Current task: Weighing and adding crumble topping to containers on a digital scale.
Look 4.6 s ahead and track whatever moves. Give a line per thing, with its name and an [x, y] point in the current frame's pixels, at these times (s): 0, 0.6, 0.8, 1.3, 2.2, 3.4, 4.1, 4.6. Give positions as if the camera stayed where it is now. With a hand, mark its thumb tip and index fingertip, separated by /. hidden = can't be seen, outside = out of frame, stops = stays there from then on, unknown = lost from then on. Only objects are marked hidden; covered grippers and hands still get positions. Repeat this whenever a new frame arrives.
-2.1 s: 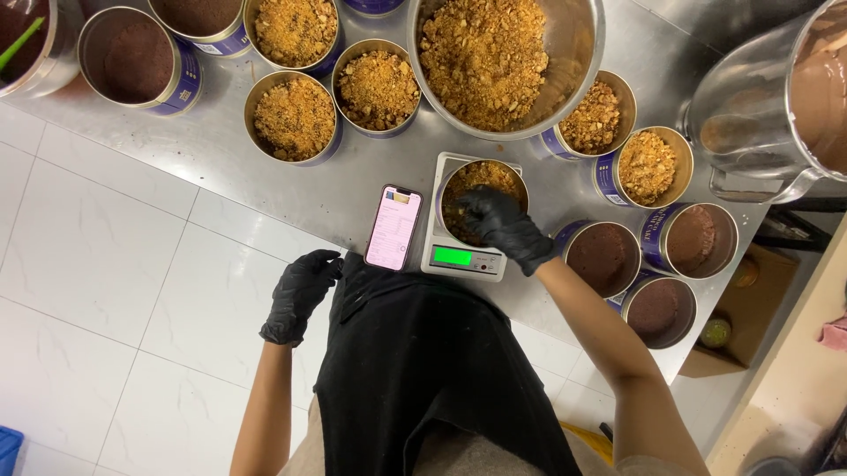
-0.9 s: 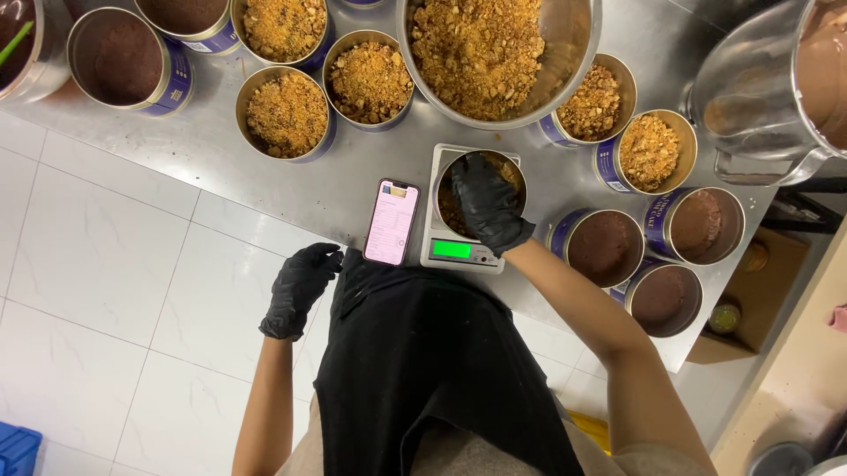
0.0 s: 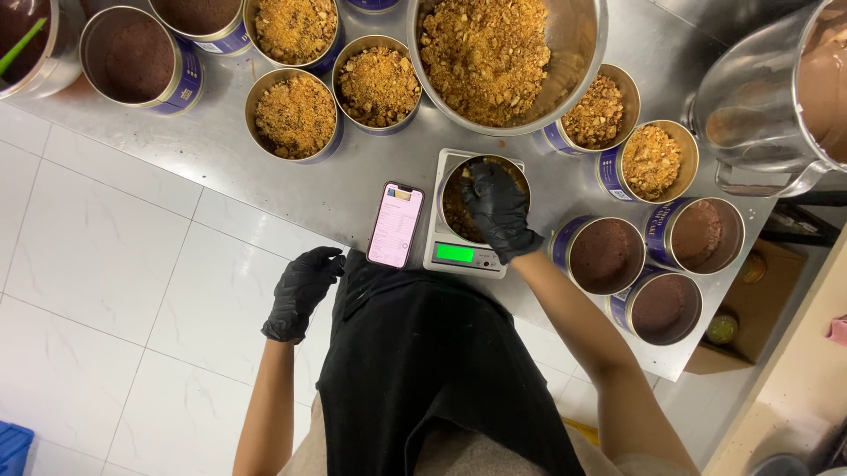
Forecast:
purple round tin with crumble: [484, 200] [484, 200] [484, 200] [484, 200] [370, 210] [333, 158] stops
purple round tin with chocolate base: [135, 58] [135, 58] [135, 58] [135, 58] [135, 58] [158, 61] [340, 173] [475, 204]
left hand: [331, 270]/[341, 252] [341, 266]/[344, 257] [336, 270]/[344, 256] [352, 262]/[358, 251] [341, 229]/[337, 205] [178, 95]/[179, 123] [303, 201]/[312, 201] [443, 208]/[434, 197]
right hand: [470, 190]/[473, 166] [527, 150]/[529, 141] [521, 176]/[523, 166] [503, 212]/[505, 200] [595, 179]/[594, 167] [583, 198]/[584, 184] [521, 87]/[531, 75] [481, 97]/[486, 70]

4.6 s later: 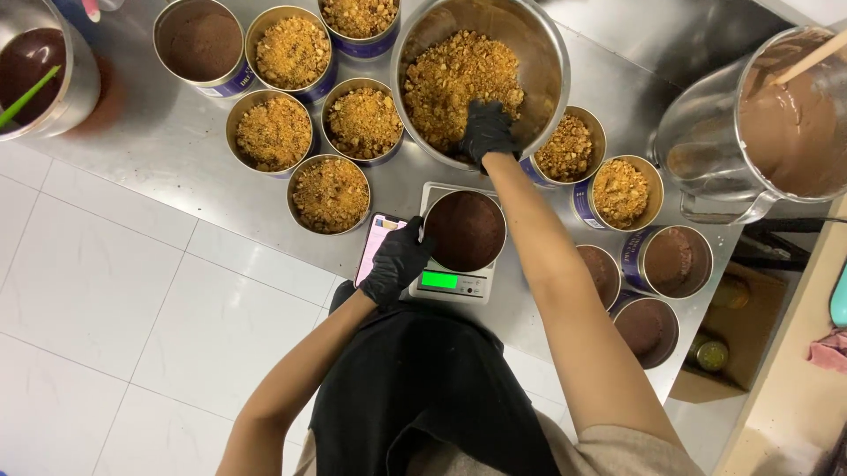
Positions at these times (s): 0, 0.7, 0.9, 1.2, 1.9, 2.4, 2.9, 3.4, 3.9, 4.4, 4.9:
left hand: [434, 233]/[426, 223] [287, 278]/[301, 284] [271, 288]/[286, 293] [272, 284]/[286, 288] [274, 278]/[288, 282] [282, 270]/[294, 275] [285, 270]/[297, 273] stops
right hand: [470, 129]/[475, 104] [468, 127]/[475, 93] [474, 120]/[480, 90] [475, 115]/[483, 92] [477, 84]/[482, 53] [461, 213]/[459, 196] [477, 223]/[460, 198] [485, 236]/[467, 223] [484, 250]/[462, 234] [477, 241]/[464, 229] [462, 250]/[455, 220]

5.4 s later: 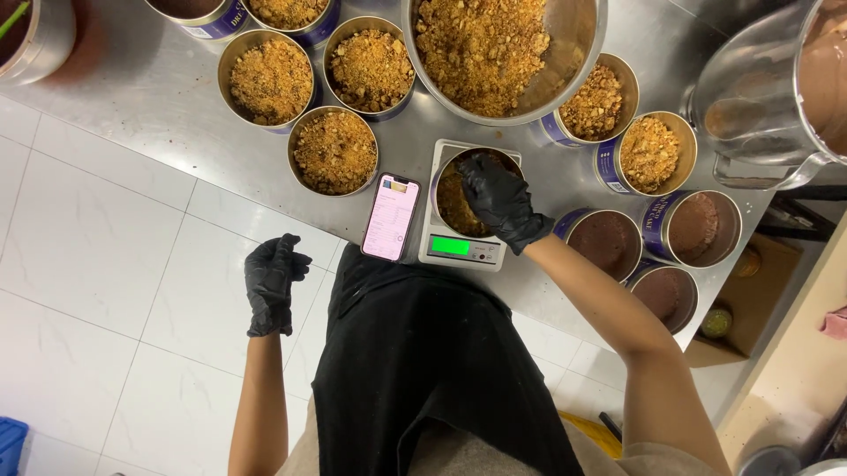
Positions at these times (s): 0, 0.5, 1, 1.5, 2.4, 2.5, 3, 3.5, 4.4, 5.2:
right hand: [466, 185]/[461, 163] [451, 197]/[458, 166] [490, 158]/[489, 141] [480, 197]/[468, 174] [485, 202]/[476, 181] [495, 201]/[484, 172] [485, 200]/[474, 187] [490, 215]/[475, 196] [489, 201]/[475, 178] [478, 213]/[469, 195]

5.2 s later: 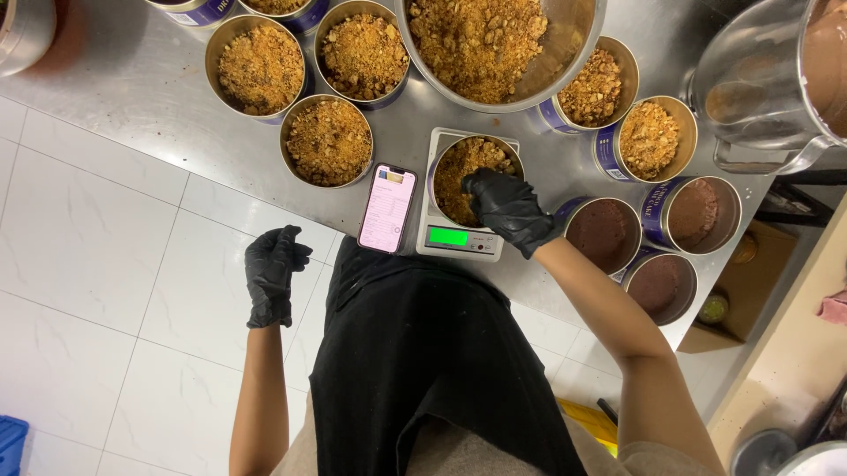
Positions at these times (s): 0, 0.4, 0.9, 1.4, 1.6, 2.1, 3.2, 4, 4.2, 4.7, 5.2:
left hand: [290, 231]/[300, 232] [291, 232]/[300, 233] [288, 232]/[298, 233] [290, 234]/[299, 234] [289, 233]/[298, 233] [288, 232]/[298, 234] [290, 230]/[300, 232] [290, 230]/[300, 231] [287, 235]/[296, 235] [289, 232]/[299, 233] [391, 215]/[398, 209]
right hand: [475, 205]/[465, 186] [535, 96]/[541, 67] [492, 174]/[488, 156] [470, 208]/[462, 184] [479, 209]/[462, 196] [482, 206]/[476, 198] [468, 190]/[466, 165] [520, 49]/[528, 24] [526, 72]/[525, 54] [506, 173]/[505, 162] [479, 200]/[473, 195]

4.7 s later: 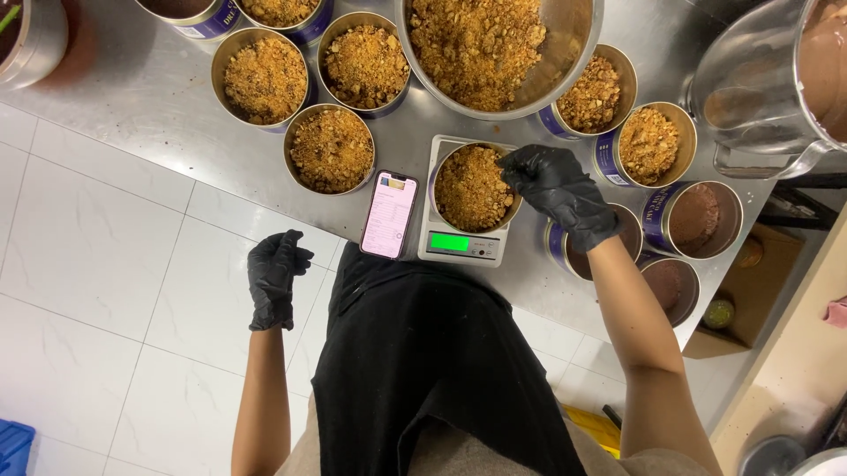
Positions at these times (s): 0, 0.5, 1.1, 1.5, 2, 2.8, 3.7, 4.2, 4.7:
purple round tin with chocolate base: [476, 189] [476, 189] [415, 182] [216, 126] [148, 84] [134, 75] stops
purple round tin with chocolate base: [187, 9] [187, 9] [187, 9] [187, 9] [187, 9] outside [484, 171] stops
left hand: [291, 235]/[302, 236] [392, 218]/[399, 212] [372, 205]/[380, 202] [196, 158]/[195, 144] [150, 115]/[174, 128] outside [435, 214]/[449, 204] [380, 219]/[382, 196] [380, 232]/[378, 223]
right hand: [506, 176]/[505, 165] [480, 203]/[474, 198] [520, 178]/[508, 165] [537, 190]/[522, 176] [537, 193]/[522, 174] [556, 210]/[545, 190] [575, 217]/[567, 201] [578, 196]/[569, 183] [575, 192]/[566, 178]

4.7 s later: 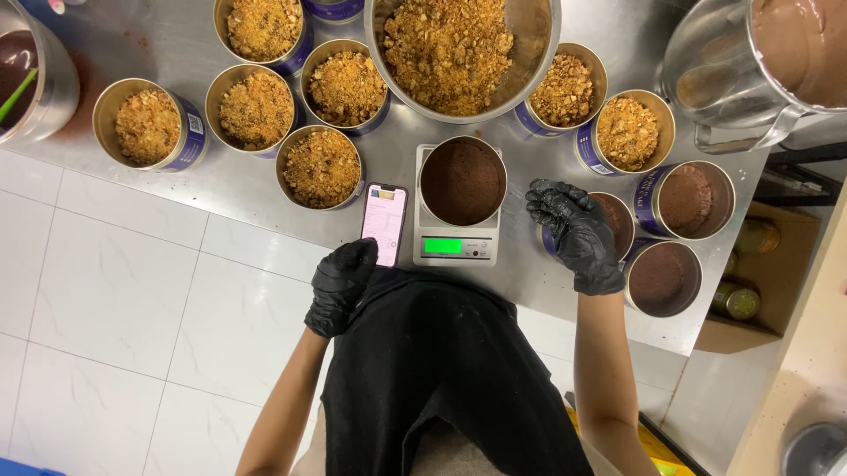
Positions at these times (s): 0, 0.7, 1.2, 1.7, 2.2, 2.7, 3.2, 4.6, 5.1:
left hand: [375, 251]/[374, 243] [335, 252]/[332, 271] [303, 284]/[306, 301] [312, 268]/[315, 282] [311, 270]/[313, 284] [312, 271]/[314, 285] [313, 270]/[316, 283] [323, 270]/[321, 286] [325, 273]/[324, 290]
right hand: [558, 198]/[549, 186] [471, 74]/[464, 54] [452, 97]/[445, 56] [471, 21]/[454, 21] [459, 47]/[456, 48] [469, 100]/[458, 60] [478, 41]/[472, 37] [474, 192]/[465, 158] [483, 209]/[459, 193]

